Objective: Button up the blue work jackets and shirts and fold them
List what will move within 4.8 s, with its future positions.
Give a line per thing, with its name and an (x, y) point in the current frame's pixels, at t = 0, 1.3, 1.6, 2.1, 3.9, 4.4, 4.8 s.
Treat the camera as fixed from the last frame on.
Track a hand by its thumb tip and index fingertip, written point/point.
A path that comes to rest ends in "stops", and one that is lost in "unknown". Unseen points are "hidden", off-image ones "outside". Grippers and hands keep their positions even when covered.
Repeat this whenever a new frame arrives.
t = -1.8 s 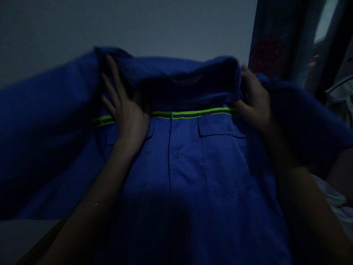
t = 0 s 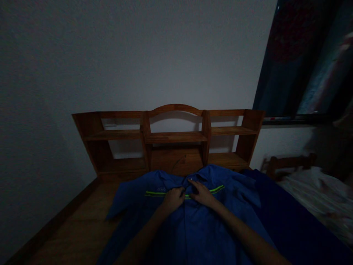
right hand: (192, 195)/(189, 179) (192, 191)/(186, 184) (193, 192)/(187, 186) (192, 192)/(188, 189) (192, 192)/(188, 188) (192, 193)/(189, 191) (191, 193)/(189, 191)

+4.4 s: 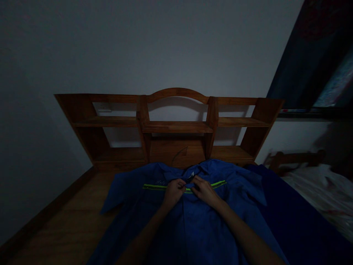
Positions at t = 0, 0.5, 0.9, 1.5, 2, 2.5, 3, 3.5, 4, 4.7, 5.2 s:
left hand: (184, 188)/(187, 185) (185, 187)/(187, 185) (185, 188)/(187, 185) (185, 186)/(188, 184) (186, 186)/(188, 184) (186, 186)/(188, 183) (188, 187)/(187, 184) (191, 186)/(190, 188) (195, 210)/(195, 199) (189, 207)/(186, 201) (188, 213)/(180, 208)
right hand: (193, 188)/(190, 186) (193, 188)/(190, 186) (192, 188)/(190, 186) (192, 188)/(189, 182) (193, 188)/(189, 183) (194, 188)/(190, 183) (194, 186)/(191, 182) (195, 182)/(192, 180) (198, 177)/(195, 174) (193, 196)/(189, 193) (195, 193)/(193, 196)

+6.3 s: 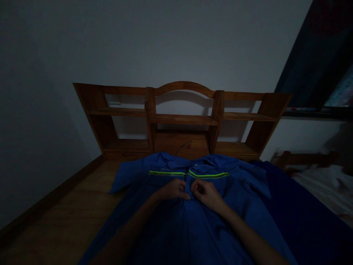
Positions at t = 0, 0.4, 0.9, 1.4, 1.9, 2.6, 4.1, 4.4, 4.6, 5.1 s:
left hand: (190, 200)/(188, 196) (188, 198)/(187, 195) (188, 194)/(189, 193) (188, 194)/(190, 192) (189, 193)/(189, 190) (190, 193)/(187, 190) (192, 193)/(191, 190) stops
right hand: (195, 190)/(193, 191) (195, 196)/(193, 197) (193, 199)/(194, 198) (195, 196)/(194, 194) (193, 194)/(194, 192) (193, 194)/(194, 194) (194, 191)/(195, 193) (196, 187)/(194, 193) stops

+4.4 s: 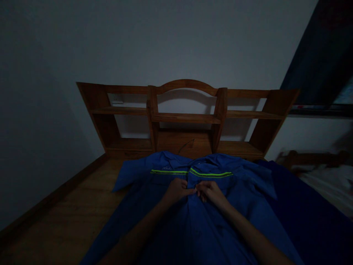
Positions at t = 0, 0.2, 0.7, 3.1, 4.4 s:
left hand: (196, 191)/(190, 194) (195, 190)/(188, 194) (195, 190)/(192, 194) (194, 194)/(193, 192) (198, 193)/(198, 185)
right hand: (199, 186)/(197, 192) (198, 187)/(197, 193) (197, 185)/(197, 193) (202, 180)/(199, 184) (201, 179)/(201, 175)

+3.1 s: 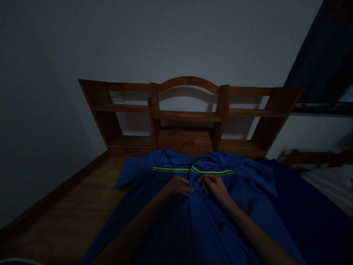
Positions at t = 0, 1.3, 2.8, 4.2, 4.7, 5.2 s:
left hand: (195, 191)/(194, 189) (199, 190)/(199, 183) (198, 188)/(198, 182) (192, 186)/(192, 181) (193, 185)/(191, 184) (192, 187)/(192, 185)
right hand: (203, 177)/(201, 182) (202, 176)/(202, 172) (219, 156)/(219, 152) (195, 181)/(194, 181) stops

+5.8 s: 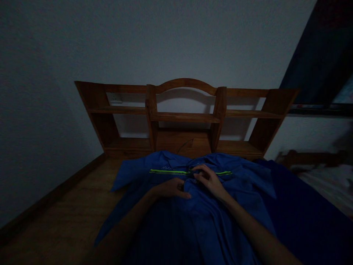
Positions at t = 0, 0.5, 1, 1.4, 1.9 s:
left hand: (191, 198)/(188, 197) (190, 189)/(184, 188) (189, 190)/(187, 189) stops
right hand: (196, 174)/(194, 171) (194, 186)/(198, 191) (192, 190)/(192, 186) (193, 191)/(192, 191) (193, 191)/(192, 191)

